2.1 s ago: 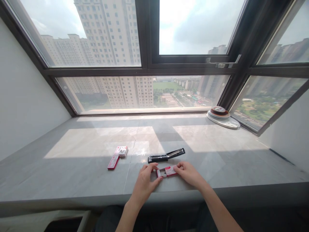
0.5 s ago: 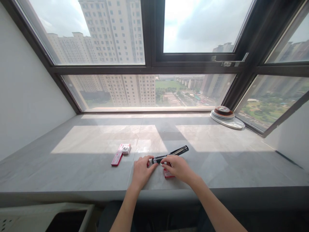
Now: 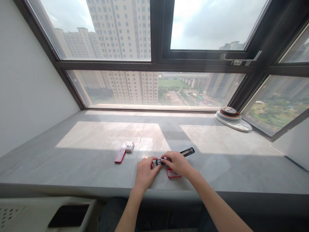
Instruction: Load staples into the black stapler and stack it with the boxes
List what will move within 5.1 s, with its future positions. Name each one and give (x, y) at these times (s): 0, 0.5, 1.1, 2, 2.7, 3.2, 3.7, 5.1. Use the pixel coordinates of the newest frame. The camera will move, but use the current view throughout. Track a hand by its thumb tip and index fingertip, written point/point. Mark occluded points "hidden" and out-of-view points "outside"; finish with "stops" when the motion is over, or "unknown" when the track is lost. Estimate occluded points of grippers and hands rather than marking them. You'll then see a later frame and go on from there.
black stapler: (175, 157) (177, 156) (176, 157) (175, 158) (166, 158) (176, 155) (176, 165) (174, 166)
pink staple box: (174, 174) (174, 174) (174, 174) (175, 173) (184, 174) (184, 178) (169, 170) (168, 179)
left hand: (161, 165)/(159, 160) (163, 161)/(162, 160) (163, 162)/(163, 161) (163, 164)/(162, 160) (163, 165)/(162, 161) (180, 182)/(188, 175) (167, 177)/(169, 157) (157, 164)/(159, 152)
right hand: (163, 160)/(161, 160) (167, 160)/(162, 159) (166, 155)/(168, 160) (180, 165)/(182, 171) (168, 159)/(169, 155) (176, 154)/(178, 151) (177, 162)/(174, 158) (175, 162)/(174, 158)

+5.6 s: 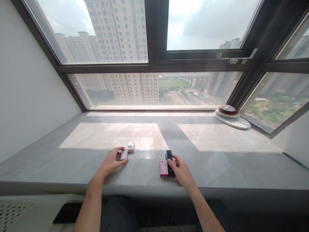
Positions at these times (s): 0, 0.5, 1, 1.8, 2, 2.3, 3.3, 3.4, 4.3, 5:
black stapler: (170, 163) (170, 163) (170, 164) (169, 163) (174, 160) (193, 150) (204, 147) stops
pink staple box: (164, 167) (164, 167) (164, 167) (164, 173) (169, 171) (191, 160) (199, 153) stops
small pink staple box: (124, 155) (164, 166) (164, 166) (163, 167) (169, 164) (190, 154) (200, 149) stops
small white box: (131, 147) (131, 147) (131, 147) (160, 155) (166, 152) (186, 145) (194, 142) stops
left hand: (126, 159)/(125, 150) (167, 176)/(165, 158) (149, 154)/(147, 147) (159, 154)/(160, 156) (167, 153)/(166, 153) (189, 147)/(187, 146) (153, 159)/(154, 152) (154, 161)/(155, 151) (153, 160)/(148, 150) (150, 155)/(147, 146)

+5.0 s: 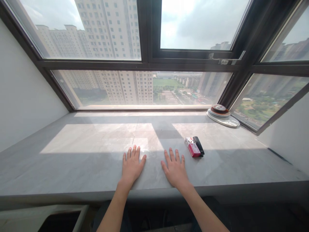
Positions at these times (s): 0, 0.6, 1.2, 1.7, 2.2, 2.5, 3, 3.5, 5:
black stapler: (199, 146) (199, 146) (199, 146) (199, 146) (199, 146) (198, 147) (159, 154) (170, 159) (161, 159)
small pink staple box: (195, 149) (195, 149) (195, 149) (195, 149) (195, 149) (195, 149) (150, 157) (133, 155) (124, 155)
small white box: (189, 141) (189, 141) (189, 141) (189, 141) (189, 141) (189, 141) (151, 148) stops
left hand: (144, 157)/(141, 148) (146, 170)/(141, 158) (154, 160)/(148, 148) (154, 169)/(151, 156) (154, 170)/(152, 157) (154, 169)/(153, 156) (153, 160)/(147, 151) (136, 156)/(129, 149) (157, 181)/(158, 164)
right hand: (163, 162)/(166, 151) (163, 163)/(166, 151) (162, 166)/(165, 154) (164, 174)/(165, 160) (192, 163)/(189, 168) (200, 143)/(198, 149) (160, 152)/(159, 154) (171, 156)/(170, 155) (160, 161)/(158, 153)

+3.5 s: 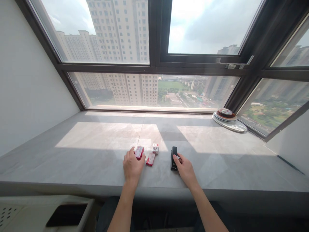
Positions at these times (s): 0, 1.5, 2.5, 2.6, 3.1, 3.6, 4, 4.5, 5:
black stapler: (174, 159) (166, 158) (169, 156) (169, 156) (169, 156) (169, 156) (169, 156) (171, 156) (159, 156)
pink staple box: (151, 159) (151, 159) (159, 170) (161, 169) (158, 170) (155, 170) (163, 170) (166, 168) (165, 168)
small pink staple box: (139, 153) (131, 152) stops
left hand: (142, 154)/(135, 147) (161, 178)/(162, 163) (156, 175)/(157, 167) (155, 175)/(156, 168) (154, 174)/(157, 165) (154, 173)/(156, 167) (152, 168)/(151, 173) (159, 165)/(160, 161) (159, 164)/(160, 163)
right hand: (176, 156)/(174, 155) (165, 160)/(163, 152) (165, 166)/(166, 173) (166, 166)/(167, 172) (156, 157)/(157, 157) (156, 168)/(155, 170) (175, 166)/(176, 171) (184, 154)/(183, 152) (161, 152)/(160, 150)

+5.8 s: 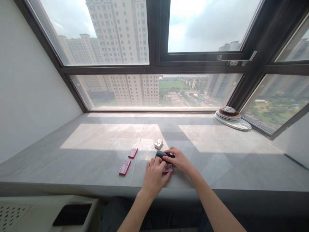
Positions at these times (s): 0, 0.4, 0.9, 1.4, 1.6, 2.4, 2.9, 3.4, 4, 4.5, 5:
black stapler: (165, 155) (165, 156) (167, 154) (169, 157) (155, 160) (130, 157) stops
pink staple box: (168, 168) (132, 167) hidden hidden hidden hidden (122, 164) stops
small pink staple box: (133, 153) (133, 153) (146, 148) hidden hidden hidden (121, 152) stops
small white box: (159, 144) (159, 144) (159, 144) (156, 150) (149, 154) (126, 152) stops
left hand: (169, 173)/(167, 169) (136, 165)/(131, 167) (152, 155)/(148, 143) (158, 157)/(160, 149) (149, 163)/(151, 154) (123, 159)/(127, 152) (150, 165)/(154, 156) (161, 165)/(162, 155) (161, 165)/(162, 155) unknown
right hand: (165, 157)/(164, 155) (167, 157)/(166, 155) (168, 155)/(169, 154) (169, 156)/(168, 154) (155, 161)/(155, 159) (129, 161)/(130, 160) (169, 160)/(168, 151) (172, 165)/(173, 154) unknown

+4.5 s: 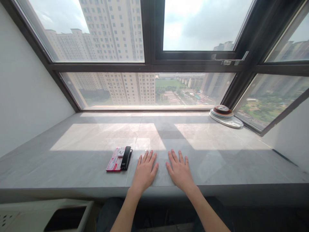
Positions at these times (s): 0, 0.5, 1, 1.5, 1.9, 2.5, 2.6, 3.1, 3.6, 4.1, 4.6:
black stapler: (126, 158) (126, 158) (126, 158) (126, 158) (126, 158) (126, 158) (126, 158) (125, 157) (153, 155) (165, 154) (167, 153)

